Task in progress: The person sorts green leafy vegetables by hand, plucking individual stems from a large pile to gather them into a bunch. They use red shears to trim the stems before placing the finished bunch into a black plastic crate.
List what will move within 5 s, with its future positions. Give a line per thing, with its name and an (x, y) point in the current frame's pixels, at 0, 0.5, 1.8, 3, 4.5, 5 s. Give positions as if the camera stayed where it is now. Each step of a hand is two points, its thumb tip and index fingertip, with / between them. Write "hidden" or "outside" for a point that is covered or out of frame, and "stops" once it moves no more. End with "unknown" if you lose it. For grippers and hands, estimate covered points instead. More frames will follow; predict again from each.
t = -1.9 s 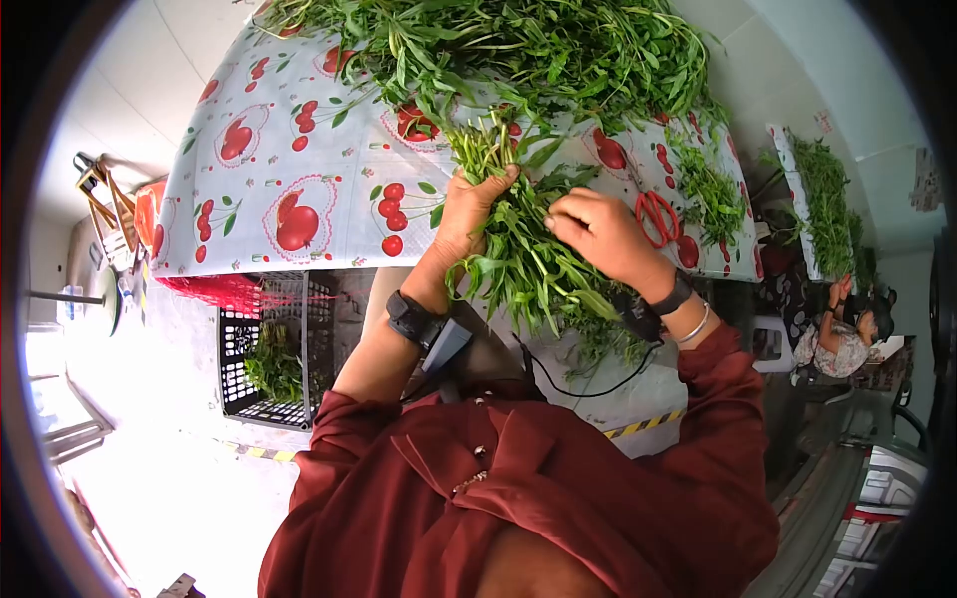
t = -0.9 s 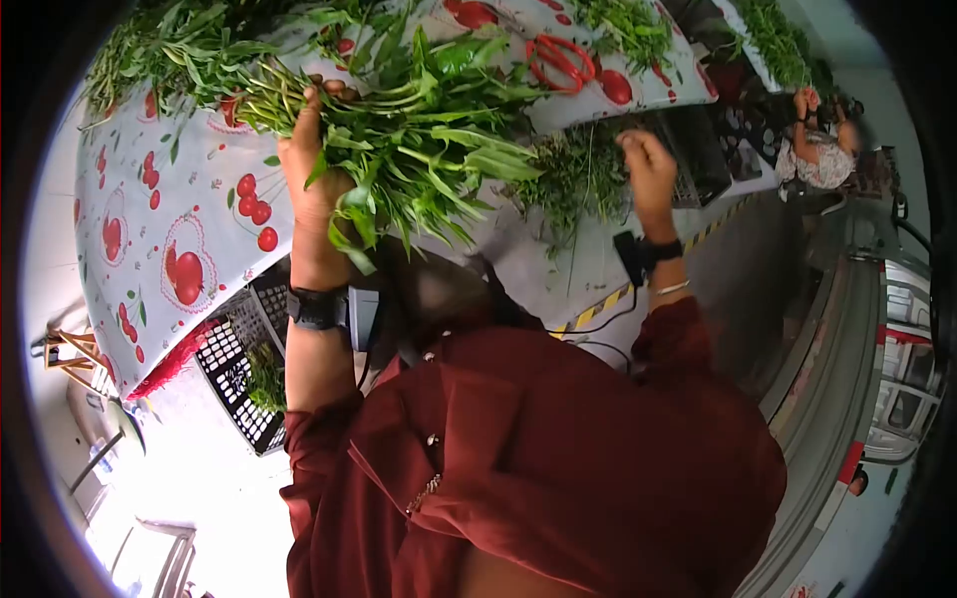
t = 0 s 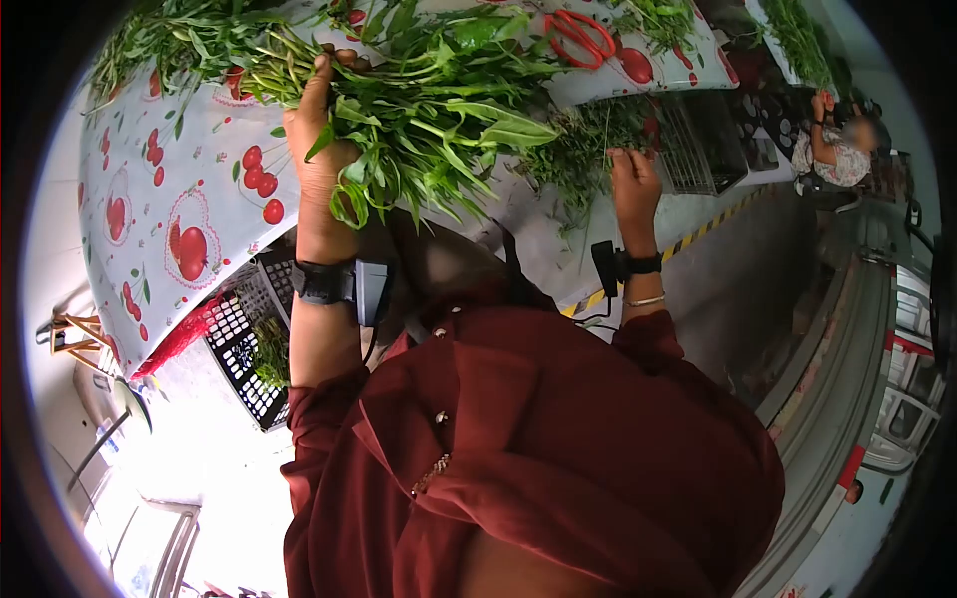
thin green sprig: (606, 152) (529, 6) (291, 35) (311, 29) hidden hidden
left hand: (316, 63)/(338, 58) (320, 60)/(338, 60) (323, 60)/(326, 50) (352, 65)/(345, 47) (343, 58)/(345, 52) (341, 58)/(342, 50)
right hand: (616, 152)/(609, 155) outside (354, 44)/(311, 42) outside outside (296, 29)/(293, 27)

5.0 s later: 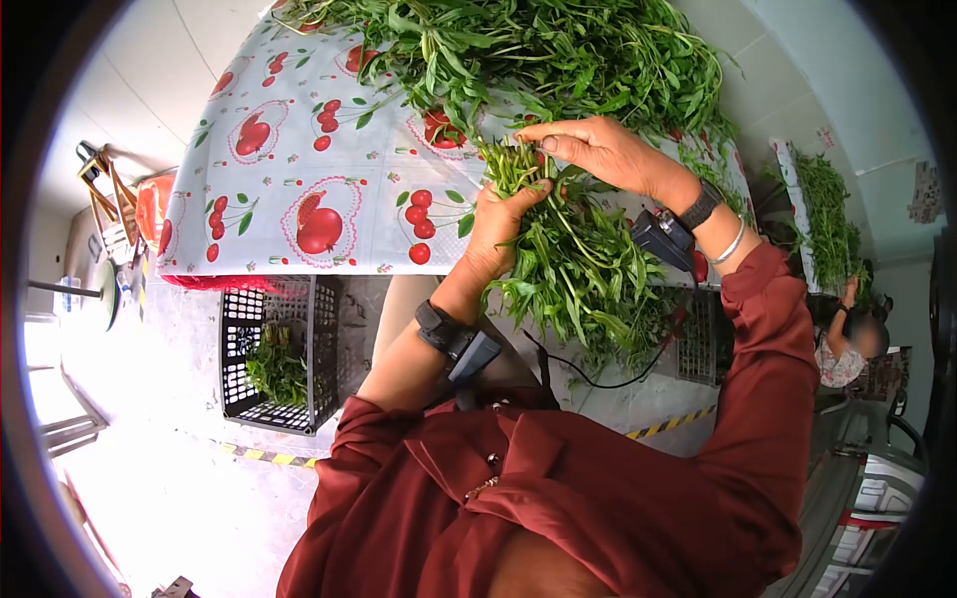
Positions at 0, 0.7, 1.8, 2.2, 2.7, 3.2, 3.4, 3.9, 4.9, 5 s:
bunch of leafy greens: (561, 247) (568, 248) (565, 250) (565, 251) (566, 252) (567, 247) (566, 249) (562, 258) (496, 185) (492, 190)
left hand: (544, 181)/(544, 174) (551, 188)/(548, 177) (552, 190)/(550, 175) (553, 190)/(551, 173) (553, 194)/(550, 175) (555, 192)/(552, 174) (555, 190)/(551, 174) (543, 184)/(548, 174) (419, 145)/(441, 139) (424, 153)/(443, 141)
right hand: (546, 146)/(527, 133) (526, 136)/(481, 107) (543, 164)/(522, 152) (535, 167)/(521, 159) (535, 164)/(518, 156) (534, 151)/(519, 146) (525, 151)/(512, 145) (537, 164)/(520, 136) (638, 273)/(646, 258) (637, 273)/(645, 259)

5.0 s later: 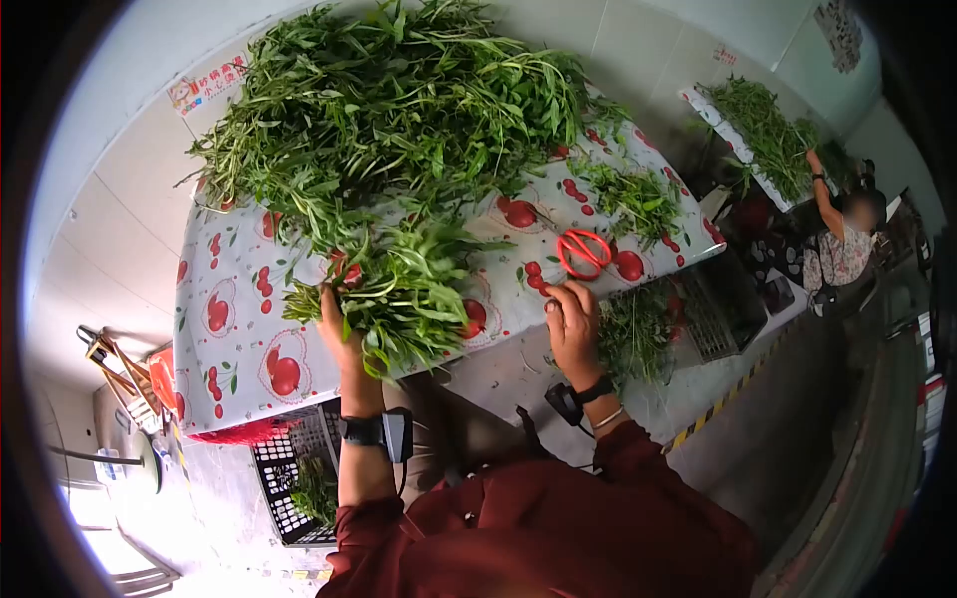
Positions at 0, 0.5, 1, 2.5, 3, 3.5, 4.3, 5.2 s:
long leafy stem: hidden hidden hidden (562, 61) (579, 83) (572, 199) (575, 134) (634, 8)
right hand: (554, 307)/(553, 291) (557, 301)/(552, 286) (464, 140)/(456, 140) (682, 26)/(656, 29) (745, 31)/(723, 27) (596, 101)/(589, 101) (676, 58)/(672, 61) outside

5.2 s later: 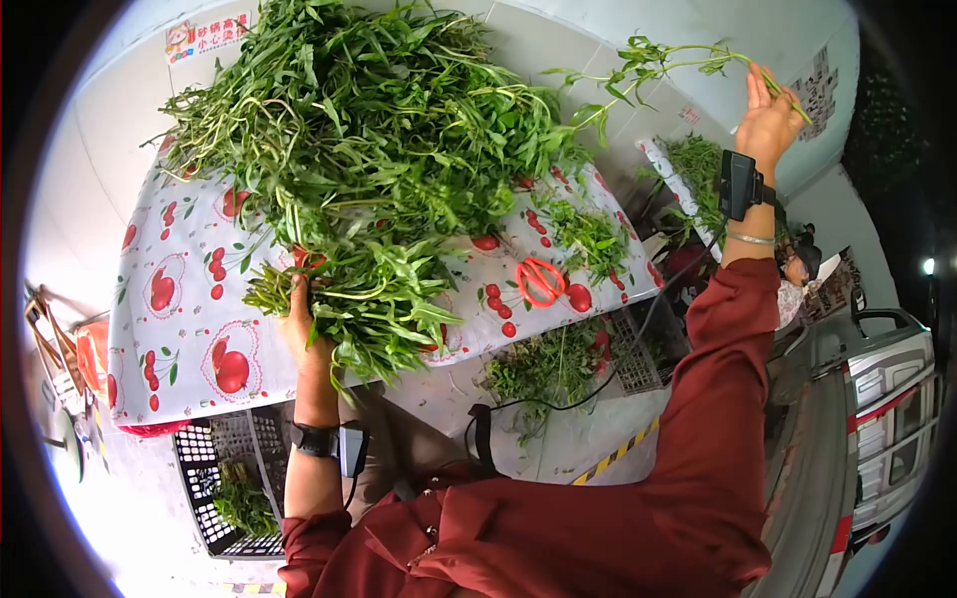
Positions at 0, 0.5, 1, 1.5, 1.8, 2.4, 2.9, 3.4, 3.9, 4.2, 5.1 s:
bunch of leafy greens: (362, 299) (368, 309) (402, 299) (440, 282) (444, 281) (424, 287) (410, 302) (404, 309) stops
red shears: (534, 275) (534, 275) (534, 275) (534, 275) (534, 275) (534, 275) (534, 275) (528, 275) (541, 267) (566, 255) (411, 243)
long leafy stem: (643, 72) (584, 62) (406, 114) (334, 161) (324, 181) (360, 170) (350, 160) (311, 217) (306, 199) (327, 178) (340, 171)
left hand: (296, 275)/(302, 272) (313, 277)/(303, 266) (372, 250)/(370, 236) (421, 220)/(417, 200) (422, 220)/(418, 210) (401, 232)/(398, 221) (362, 249)/(361, 241) (345, 255)/(356, 247) (355, 255)/(358, 249) (356, 253)/(362, 249) (367, 258)/(366, 253)
right hand: (778, 93)/(777, 88) (690, 26)/(678, 15) outside (333, 48)/(319, 52) (327, 61)/(313, 66) (359, 62)/(354, 61) (428, 97)/(421, 63) (543, 273)/(549, 268) (560, 275)/(559, 273) (573, 264)/(565, 255) (435, 257)/(458, 251)

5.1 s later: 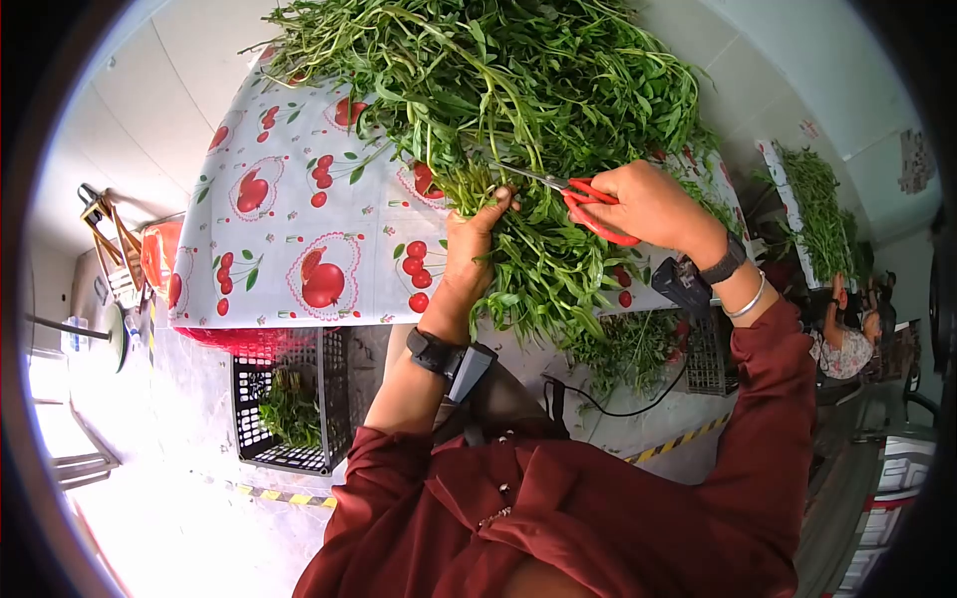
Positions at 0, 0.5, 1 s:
red shears: (571, 190) (592, 137) (545, 94)
right hand: (584, 209)/(605, 209) (580, 166)/(594, 168) (540, 123)/(547, 134)

